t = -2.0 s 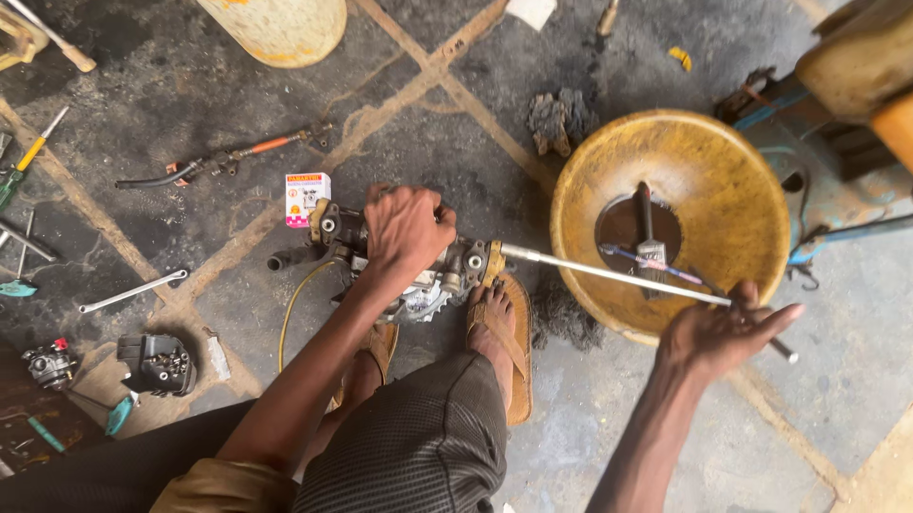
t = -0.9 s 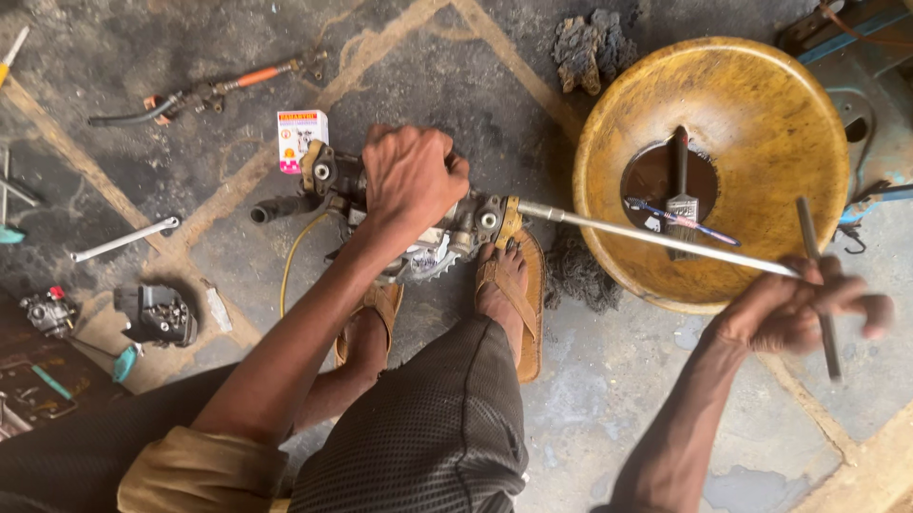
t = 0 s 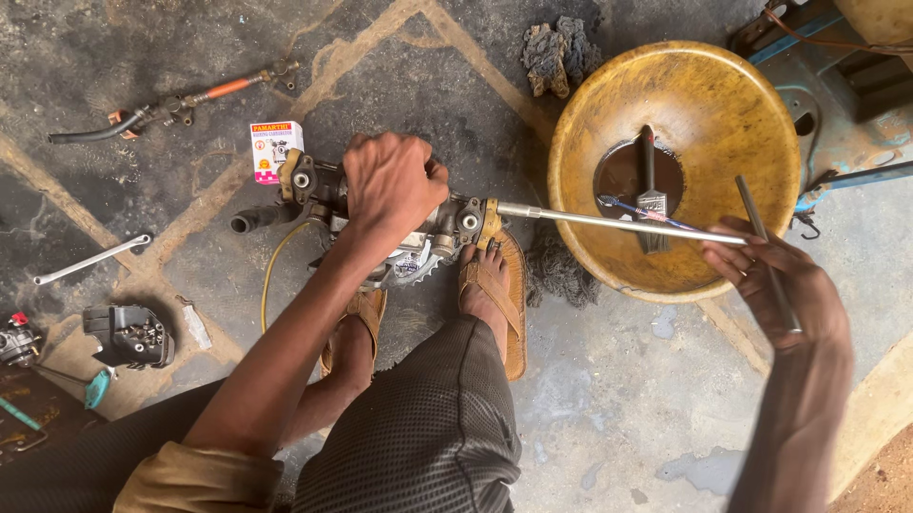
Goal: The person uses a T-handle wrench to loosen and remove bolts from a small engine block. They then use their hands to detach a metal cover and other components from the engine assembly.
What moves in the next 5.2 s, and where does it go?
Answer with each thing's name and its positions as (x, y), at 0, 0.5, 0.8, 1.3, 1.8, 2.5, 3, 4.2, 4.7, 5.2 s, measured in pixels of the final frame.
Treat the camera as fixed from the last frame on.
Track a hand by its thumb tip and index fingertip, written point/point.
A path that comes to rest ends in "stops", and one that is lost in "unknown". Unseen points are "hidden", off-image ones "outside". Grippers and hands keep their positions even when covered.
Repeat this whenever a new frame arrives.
metal T-handle socket wrench: (638, 227) (623, 233) (638, 232) (659, 223) (650, 253) (646, 215) (651, 238) (650, 244) (646, 254) (647, 264)
right hand: (751, 241)/(734, 218) (718, 240)/(723, 255) (760, 241)/(757, 261) (815, 255)/(809, 234) (767, 253)/(751, 232) (784, 279)/(784, 253) (746, 260)/(738, 255) (790, 284)/(749, 237) (802, 286)/(750, 254) (755, 264)/(729, 300)

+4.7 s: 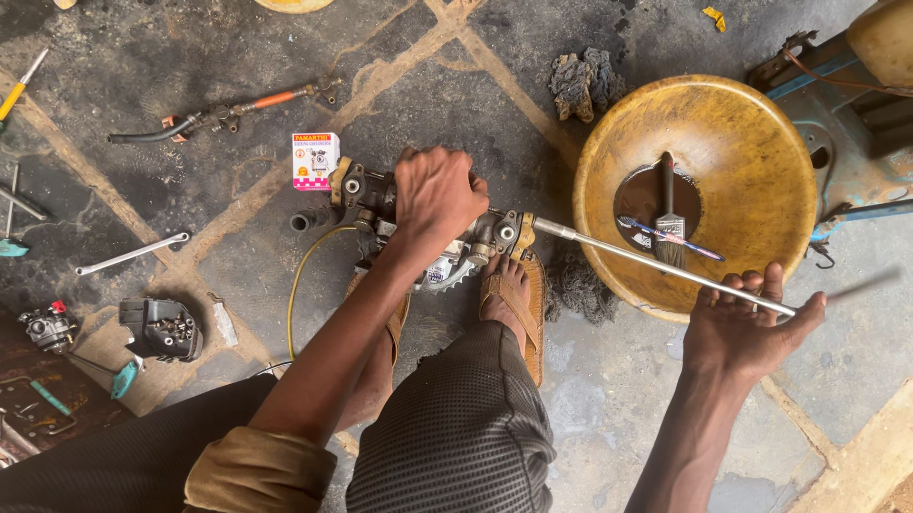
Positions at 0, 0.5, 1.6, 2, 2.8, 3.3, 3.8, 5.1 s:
metal T-handle socket wrench: (673, 271) (674, 280) (651, 440) (643, 438) (676, 455) (693, 478) (717, 400) (639, 299)
small metal engine block with sprocket: (431, 222) (434, 220) (423, 221) (433, 220) (443, 208) (443, 193) (429, 183) (437, 179)
left hand: (471, 178)/(454, 188) (470, 179)/(457, 186) (424, 134)/(418, 163) (438, 142)/(401, 182) (518, 237)/(489, 200) (530, 157)/(494, 152) (509, 159)/(485, 132) (505, 159)/(478, 119)
right hand: (830, 305)/(778, 274) (783, 283)/(758, 316) (742, 408)/(703, 435) (688, 411)/(661, 432) (751, 438)/(713, 416) (723, 512)/(697, 473) (841, 435)/(820, 466) (757, 326)/(739, 360)

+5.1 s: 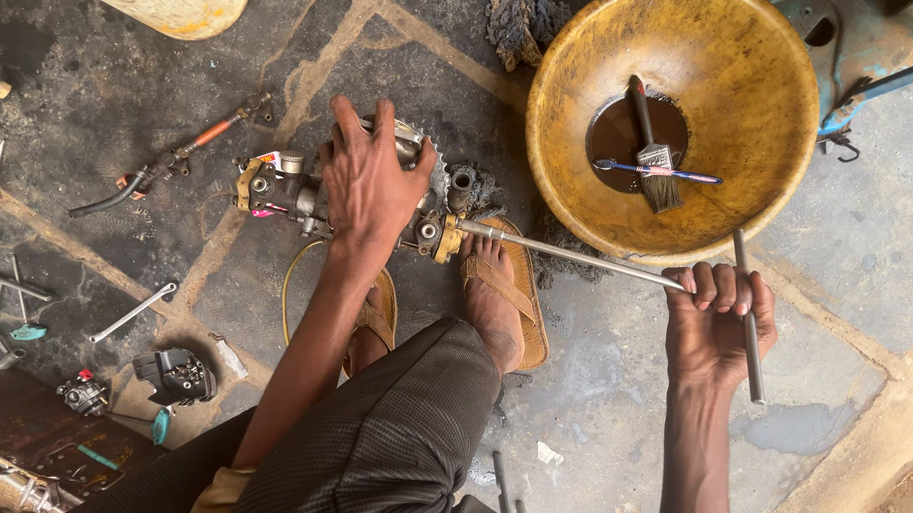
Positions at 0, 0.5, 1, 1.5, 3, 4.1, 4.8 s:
metal T-handle socket wrench: (619, 268) (614, 270) (609, 265) (601, 263) (593, 303) (603, 283) (626, 262)
left hand: (427, 147)/(383, 111) (425, 147)/(382, 112) (427, 148)/(357, 96) (423, 150)/(360, 105) (429, 163)/(371, 107) (435, 160)/(374, 100) (433, 162)/(372, 99)
right hand: (762, 278)/(744, 322) (752, 281)/(738, 320) (724, 275)/(703, 268) (687, 277)/(703, 282) (656, 331)/(653, 332) (703, 305)/(693, 308) (812, 294)/(766, 278)

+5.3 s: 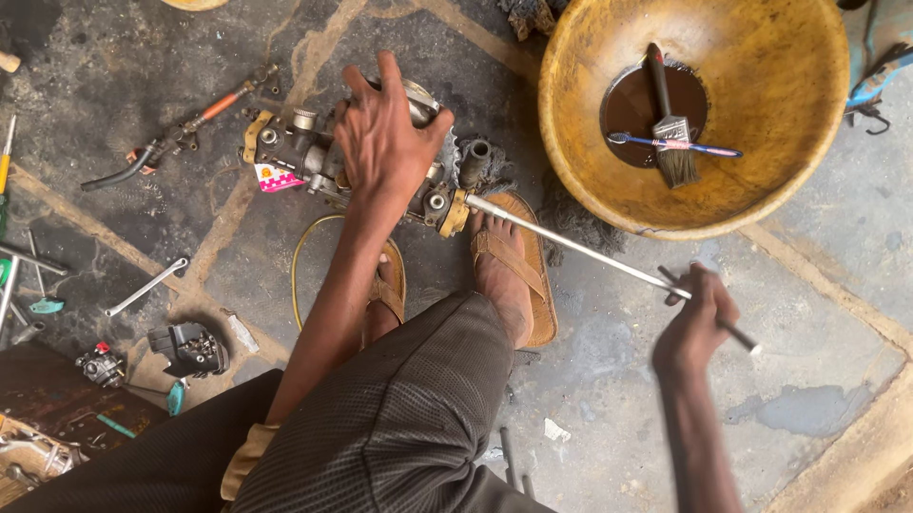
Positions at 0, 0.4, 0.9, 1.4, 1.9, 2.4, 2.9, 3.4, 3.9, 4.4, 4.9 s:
metal T-handle socket wrench: (599, 256) (598, 248) (604, 244) (607, 248) (611, 247) (620, 249) (616, 244) (616, 243) (614, 243) (596, 249) (606, 247)
right hand: (700, 276)/(673, 284) (685, 294)/(667, 280) (718, 285)/(708, 263) (725, 275)/(720, 289) (742, 255)/(725, 271) (782, 275)/(729, 280) (788, 280)/(765, 276) (752, 272)/(847, 239) (751, 269)/(738, 243) (697, 284)/(680, 274) (718, 273)/(724, 282)

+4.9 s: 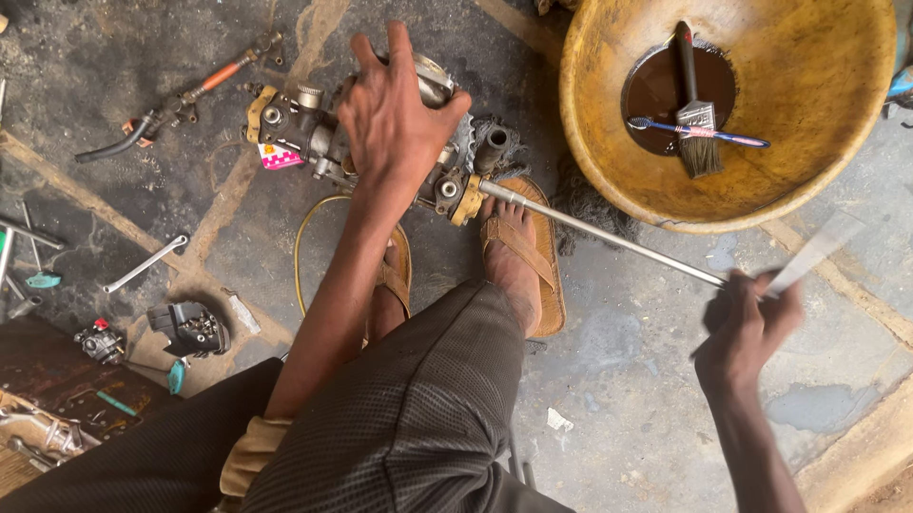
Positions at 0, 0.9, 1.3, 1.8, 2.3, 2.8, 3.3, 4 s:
metal T-handle socket wrench: (621, 241) (631, 249) (634, 244) (650, 244) (650, 255) (644, 260) (641, 251) (627, 258)
left hand: (458, 100)/(391, 18) (455, 98)/(389, 23) (449, 95)/(391, 31) (663, 259)/(680, 232) (658, 269)/(653, 267) (660, 280)/(653, 267) (645, 270)/(644, 262) (621, 274)/(622, 260)
right hand: (740, 273)/(745, 282) (804, 312)/(768, 286) (807, 314)/(781, 298) (759, 313)/(802, 250) (760, 309)/(761, 296) (771, 325)/(766, 293) (816, 320)/(794, 301) (786, 340)/(746, 337)

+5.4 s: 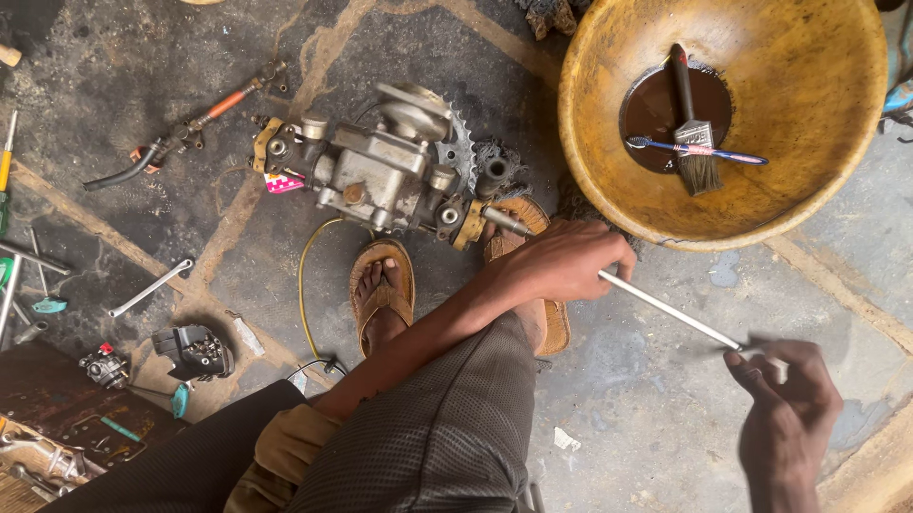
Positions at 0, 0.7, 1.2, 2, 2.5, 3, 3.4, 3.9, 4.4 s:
metal T-handle socket wrench: (633, 291) (617, 284) (617, 292) (621, 293) (592, 328) (589, 312) (588, 325) (577, 351) (590, 324)
left hand: (599, 289)/(613, 284) (588, 282)/(606, 282) (584, 285)/(602, 286) (582, 280)/(608, 283) (561, 326)/(587, 322) (529, 211)/(541, 211) (463, 143)/(409, 76) (463, 144)/(405, 83) (455, 134)/(403, 79)
right hand: (750, 359)/(753, 359) (757, 338)/(727, 323) (730, 353)/(705, 349) (725, 354)/(709, 330) (673, 376)/(681, 352) (675, 356)/(666, 338) (664, 374)/(647, 373) (648, 396)/(649, 415) (674, 362)/(684, 374)

